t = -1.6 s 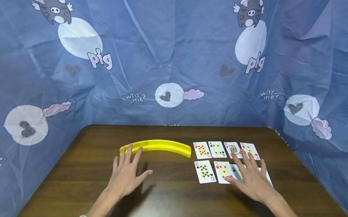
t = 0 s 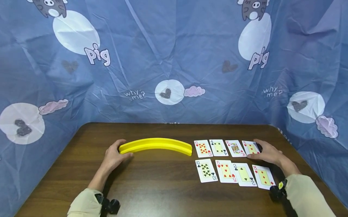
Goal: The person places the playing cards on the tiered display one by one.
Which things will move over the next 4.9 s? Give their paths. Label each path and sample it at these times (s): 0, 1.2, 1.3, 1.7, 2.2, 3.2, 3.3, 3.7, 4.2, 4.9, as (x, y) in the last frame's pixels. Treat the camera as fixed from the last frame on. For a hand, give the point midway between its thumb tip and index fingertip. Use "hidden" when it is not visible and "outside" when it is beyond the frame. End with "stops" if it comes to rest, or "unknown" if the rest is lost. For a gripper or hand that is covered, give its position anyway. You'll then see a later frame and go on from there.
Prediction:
three of hearts card: (251, 149) (251, 149) (251, 149) (251, 148) (251, 149) (257, 149) (257, 150) (257, 149) (243, 137) (199, 131)
right hand: (246, 146) (244, 145) (244, 144) (244, 145) (243, 145) (250, 145) (251, 144) (253, 141) (239, 132) (198, 126)

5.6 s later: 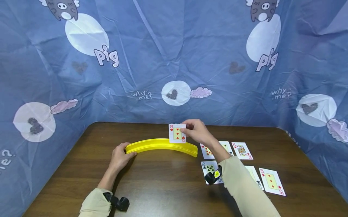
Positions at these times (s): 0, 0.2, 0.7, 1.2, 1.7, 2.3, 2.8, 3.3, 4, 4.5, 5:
three of hearts card: (177, 133) (174, 134) (165, 133) (158, 133) (149, 132) (142, 134) (142, 135) (139, 137) stops
right hand: (178, 129) (175, 129) (166, 128) (160, 128) (151, 127) (145, 128) (145, 129) (143, 131) (143, 134) (143, 133) (152, 131)

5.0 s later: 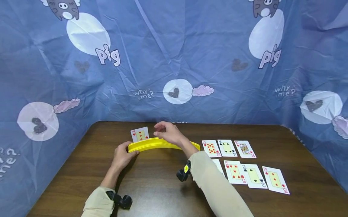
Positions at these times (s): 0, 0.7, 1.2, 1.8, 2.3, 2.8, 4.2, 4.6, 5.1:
right hand: (154, 130) (182, 128) (205, 131) (226, 136) (242, 143) (255, 150) (266, 172) stops

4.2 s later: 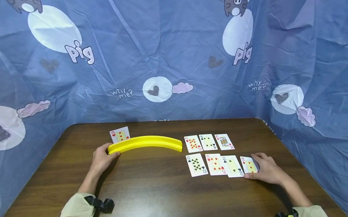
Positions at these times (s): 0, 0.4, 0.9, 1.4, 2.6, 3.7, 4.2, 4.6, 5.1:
three of diamonds card: (250, 167) (250, 167) (250, 166) (253, 166) (251, 150) (213, 134) (196, 133) (182, 133) (166, 135)
right hand: (243, 162) (243, 162) (242, 162) (244, 163) (249, 144) (213, 129) (197, 128) (184, 128) (167, 130)

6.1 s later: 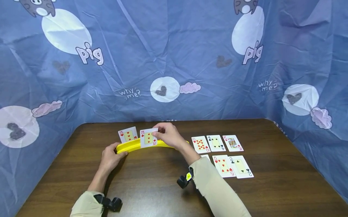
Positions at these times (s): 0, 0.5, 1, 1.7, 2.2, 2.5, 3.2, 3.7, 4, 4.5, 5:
three of diamonds card: (149, 137) (139, 139) (132, 139) (127, 142) stops
right hand: (152, 132) (142, 133) (135, 133) (131, 136) (130, 137) (132, 137) (137, 131) (148, 127) (156, 126) (174, 122) (193, 121)

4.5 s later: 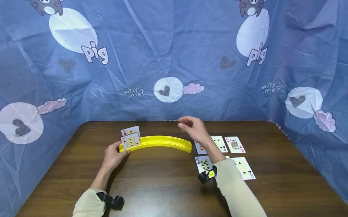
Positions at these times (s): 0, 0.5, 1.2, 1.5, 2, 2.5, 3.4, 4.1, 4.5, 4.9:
right hand: (177, 122) (196, 122) (218, 126) (223, 130) (225, 138) (227, 140) (228, 140) (228, 140) (230, 140) (233, 135)

